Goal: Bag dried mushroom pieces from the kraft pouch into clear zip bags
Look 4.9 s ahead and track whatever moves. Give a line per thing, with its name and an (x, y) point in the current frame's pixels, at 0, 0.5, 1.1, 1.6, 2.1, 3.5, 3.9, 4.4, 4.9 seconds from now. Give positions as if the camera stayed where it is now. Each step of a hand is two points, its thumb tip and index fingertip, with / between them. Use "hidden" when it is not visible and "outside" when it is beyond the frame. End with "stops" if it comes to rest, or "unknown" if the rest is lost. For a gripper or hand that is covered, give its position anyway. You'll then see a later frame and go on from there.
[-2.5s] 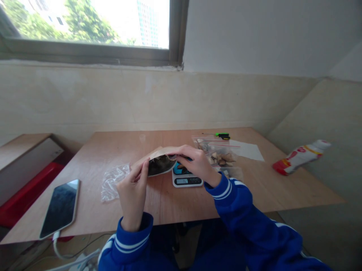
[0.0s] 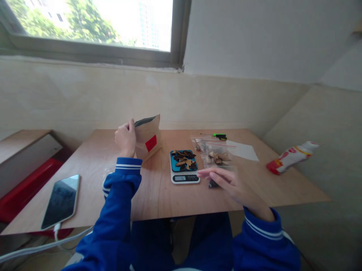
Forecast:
clear zip bag: (107, 174) (118, 173) (146, 168) (162, 162) (162, 176) (168, 173) stops
left hand: (132, 119)/(135, 128) (132, 175)/(127, 173) (144, 175)/(142, 177) (161, 173)/(160, 177) (146, 180)/(146, 188) (160, 165)/(159, 175) (162, 166)/(163, 173) (158, 167)/(160, 173) (159, 167)/(160, 174)
right hand: (210, 174)/(198, 174) (210, 194)/(200, 195) (181, 185)/(176, 192) (179, 174)/(177, 186) (171, 176)/(169, 186) (193, 159)/(193, 156) (175, 166)/(173, 159) (191, 168)/(188, 163) (182, 161)/(181, 153)

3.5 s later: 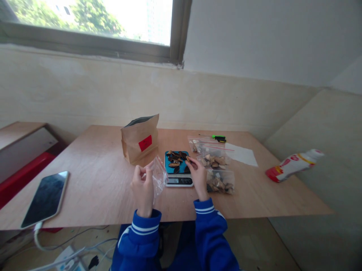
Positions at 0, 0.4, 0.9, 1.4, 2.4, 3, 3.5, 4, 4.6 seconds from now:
clear zip bag: (155, 177) (158, 177) (157, 177) (157, 177) (152, 179) (155, 177) (153, 176) (145, 175) (148, 176)
dark dried mushroom pieces: (178, 160) (178, 158) (178, 161) (176, 159) (178, 159) (174, 158) (176, 156) (181, 156) (171, 154)
left hand: (150, 167)/(148, 177) (152, 167)/(153, 175) (148, 168)/(150, 175) (148, 168)/(150, 176) (145, 169)/(144, 179) (150, 168)/(151, 172) (148, 171)/(151, 171) (137, 171)/(139, 177) (141, 170)/(143, 176)
right hand: (187, 162)/(188, 158) (165, 169)/(164, 161) (184, 170)/(182, 165) (174, 164)/(174, 155) (179, 165)/(175, 163) (169, 165)/(169, 159) (156, 173)/(153, 169) (168, 159)/(165, 153) (169, 155)/(167, 150)

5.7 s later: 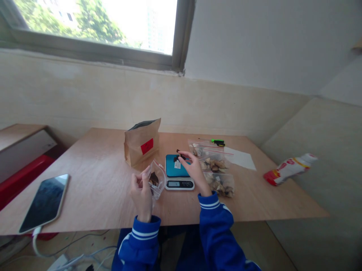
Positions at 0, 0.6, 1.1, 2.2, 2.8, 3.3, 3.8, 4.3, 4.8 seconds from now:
clear zip bag: (154, 180) (154, 180) (154, 180) (164, 180) (176, 186) (176, 188) (179, 186) (182, 187) (178, 189)
dark dried mushroom pieces: (154, 179) (154, 180) (154, 180) (166, 181) (178, 191) (175, 196) (180, 191) (184, 190) (181, 194)
left hand: (145, 173)/(148, 176) (144, 173)/(147, 177) (144, 173)/(145, 178) (155, 167)/(151, 175) (160, 174)/(170, 170) (162, 173)/(165, 177) (160, 175)/(165, 176) (160, 180)/(163, 181) (157, 180)/(162, 183)
right hand: (179, 158)/(177, 154) (180, 160)/(180, 153) (175, 160)/(173, 159) (178, 165)/(172, 160) (195, 168)/(195, 176) (197, 174)/(195, 185) (199, 176)/(195, 175) (205, 176)/(200, 178) (192, 178)/(189, 178)

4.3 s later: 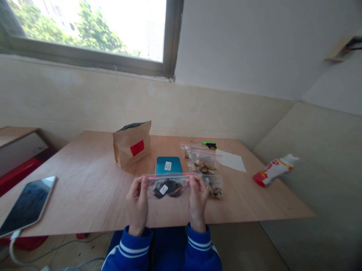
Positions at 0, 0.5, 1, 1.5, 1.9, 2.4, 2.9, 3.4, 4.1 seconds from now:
clear zip bag: (168, 187) (164, 190) (166, 191) (164, 190) (165, 192) (162, 193) (162, 194) stops
dark dried mushroom pieces: (168, 189) (165, 193) (165, 194) (164, 194) (165, 196) (163, 195) (163, 196) (165, 197) (166, 198)
left hand: (146, 179)/(149, 181) (142, 180)/(148, 183) (151, 181)/(149, 181) (151, 181)/(153, 183) (154, 182)/(155, 185) (156, 187)/(157, 188) (156, 188)/(157, 188) (159, 189)/(161, 189) (161, 190)/(163, 187)
right hand: (191, 176)/(187, 179) (178, 178)/(176, 179) (181, 178)/(178, 180) (175, 181)/(175, 181) (177, 182)/(176, 183) (175, 185)/(173, 187) (176, 185)/(173, 189) (174, 186)/(170, 190) (169, 188)/(167, 189)

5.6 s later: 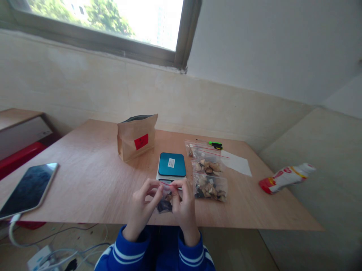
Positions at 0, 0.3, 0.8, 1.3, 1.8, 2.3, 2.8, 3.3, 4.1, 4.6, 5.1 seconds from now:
clear zip bag: (166, 198) (165, 199) (165, 199) (166, 198) (165, 196) (164, 194) (162, 192) (157, 187) (213, 185) (207, 184) (210, 187)
dark dried mushroom pieces: (166, 203) (164, 206) (165, 204) (166, 201) (164, 199) (164, 195) (163, 194) (159, 191) (211, 189) (206, 188) (209, 190)
left hand: (162, 187)/(162, 189) (163, 189)/(163, 190) (165, 190)/(166, 190) (161, 188)/(162, 187) (160, 186)/(161, 186) (154, 184)/(158, 185) (144, 180)/(145, 181) (134, 175)/(137, 176) (131, 172)/(140, 174) (109, 173)/(118, 172) (106, 173)/(114, 174)
right hand: (174, 186)/(171, 188) (169, 186)/(168, 189) (173, 185)/(170, 192) (175, 185)/(172, 192) (168, 187)/(167, 183) (173, 185)/(169, 190) (182, 186)/(177, 191) (173, 196)/(170, 181) (223, 190)/(228, 186) (213, 186)/(219, 179) (213, 186)/(229, 177)

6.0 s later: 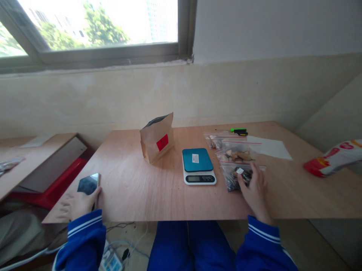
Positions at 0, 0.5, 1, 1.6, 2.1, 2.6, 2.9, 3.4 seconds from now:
clear zip bag: (238, 176) (238, 176) (237, 175) (243, 176) (205, 179) (195, 174) (198, 185) (222, 184)
dark dried mushroom pieces: (237, 179) (237, 179) (236, 178) (242, 181) (203, 183) (193, 176) (192, 178) (215, 187)
right hand: (240, 174)/(250, 162) (241, 173)/(249, 163) (244, 170)/(248, 160) (257, 174)/(259, 177) (225, 187)/(225, 188) (211, 192)/(205, 186) (210, 195)/(208, 196) (242, 174)/(247, 177)

